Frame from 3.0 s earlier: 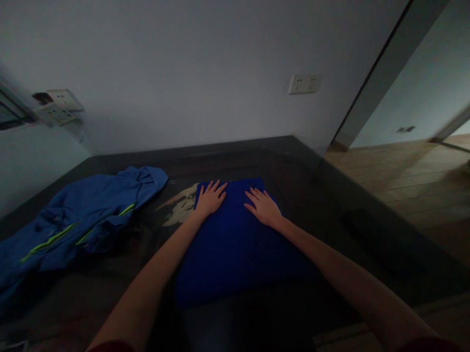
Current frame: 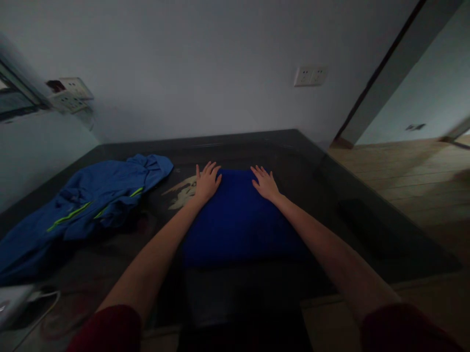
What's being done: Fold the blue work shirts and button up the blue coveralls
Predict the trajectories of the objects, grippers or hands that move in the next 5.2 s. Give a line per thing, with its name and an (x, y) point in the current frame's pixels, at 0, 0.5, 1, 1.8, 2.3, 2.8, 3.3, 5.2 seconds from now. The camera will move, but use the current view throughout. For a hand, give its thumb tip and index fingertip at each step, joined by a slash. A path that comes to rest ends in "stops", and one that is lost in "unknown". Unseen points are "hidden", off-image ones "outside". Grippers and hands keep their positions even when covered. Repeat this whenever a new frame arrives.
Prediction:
folded dark blue work shirt: (239, 213) (239, 213) (239, 213) (239, 213) (239, 213) (239, 213) (240, 212) (299, 173)
left hand: (221, 175)/(222, 167) (235, 236)/(243, 218) (236, 243)/(244, 223) (222, 207)/(226, 197) (225, 196)/(221, 186) (196, 190)/(194, 194) (206, 193)/(208, 196) (272, 149)/(266, 143)
right hand: (253, 180)/(251, 167) (253, 227)/(248, 208) (246, 249)/(242, 222) (261, 203)/(260, 188) (257, 192)/(262, 182) (288, 183)/(291, 193) (271, 192)/(274, 198) (318, 164)/(317, 159)

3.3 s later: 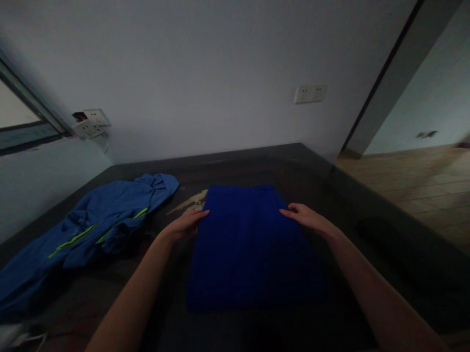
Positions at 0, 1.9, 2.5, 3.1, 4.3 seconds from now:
folded dark blue work shirt: (247, 239) (308, 188) (321, 178) stops
left hand: (211, 213)/(213, 215) (278, 164)/(271, 158) (303, 179)/(306, 174) (320, 202)/(325, 192) (287, 222)/(291, 201)
right hand: (279, 210)/(283, 217) (328, 178)/(326, 173) unknown

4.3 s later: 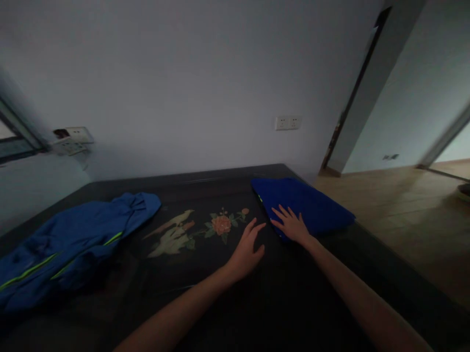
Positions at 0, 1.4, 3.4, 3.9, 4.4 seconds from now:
lighter blue work shirt with neon stripes: (73, 242) (47, 253) hidden hidden (196, 301)
left hand: (262, 247)/(266, 225) (48, 270)/(50, 265) unknown
right hand: (271, 221)/(272, 209) (224, 271)/(220, 268) unknown

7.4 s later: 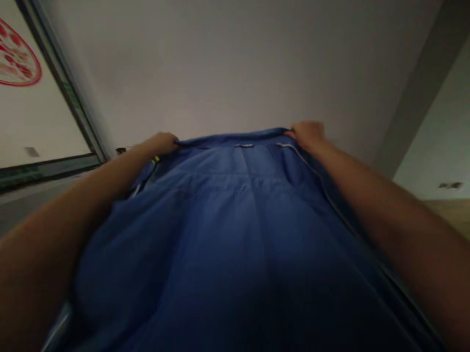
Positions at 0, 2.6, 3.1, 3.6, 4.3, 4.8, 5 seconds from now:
lighter blue work shirt with neon stripes: (239, 244) (274, 254) (310, 301) (298, 297) (363, 319) (380, 328) (335, 329)
left hand: (182, 146)/(174, 145) outside outside outside (221, 295)/(230, 263) unknown

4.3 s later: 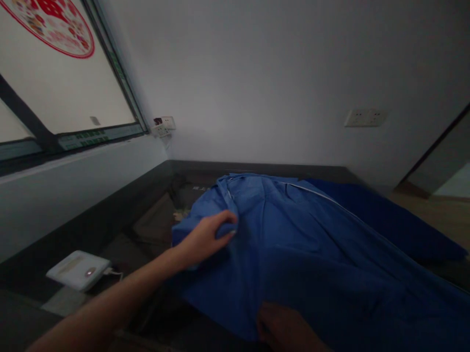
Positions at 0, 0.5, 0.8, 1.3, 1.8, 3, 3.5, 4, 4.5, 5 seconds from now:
lighter blue work shirt with neon stripes: (283, 254) (281, 255) (276, 257) (268, 251) (270, 269) (250, 256) (257, 243) (250, 258) (252, 261) (254, 265)
left hand: (231, 235)/(235, 226) (222, 277)/(232, 251) (184, 273)/(185, 256) (169, 285)/(181, 272) unknown
right hand: (272, 333)/(259, 334) (286, 294)/(281, 302) (266, 234)/(265, 240) (274, 272)/(269, 271) (346, 285)/(337, 271) (284, 337)/(281, 299) unknown

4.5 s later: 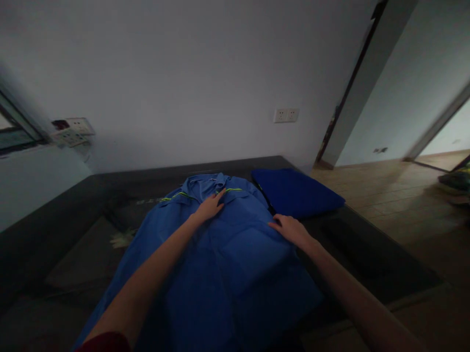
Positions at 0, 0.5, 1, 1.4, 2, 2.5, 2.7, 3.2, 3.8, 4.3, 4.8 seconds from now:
lighter blue work shirt with neon stripes: (213, 259) (214, 263) (216, 263) (213, 247) (214, 240) (214, 238) (215, 239) (214, 231) (218, 228) stops
left hand: (224, 204)/(225, 190) (204, 234)/(199, 233) (202, 237)/(200, 241) (199, 200)/(200, 197) (204, 201)/(206, 196) (204, 201)/(207, 197) (204, 201)/(207, 196) (193, 181)/(195, 177) (185, 175)/(185, 176) (181, 175)/(181, 175) (182, 176)/(180, 178)
right hand: (271, 224)/(273, 221) (275, 244)/(266, 232) (285, 243)/(279, 239) (221, 189)/(225, 183) (228, 185)/(225, 180) (234, 171)/(233, 171) (233, 175)/(236, 170) (234, 171)/(235, 165) (238, 174)/(238, 169) (238, 180)/(237, 176) (243, 176)/(242, 179)

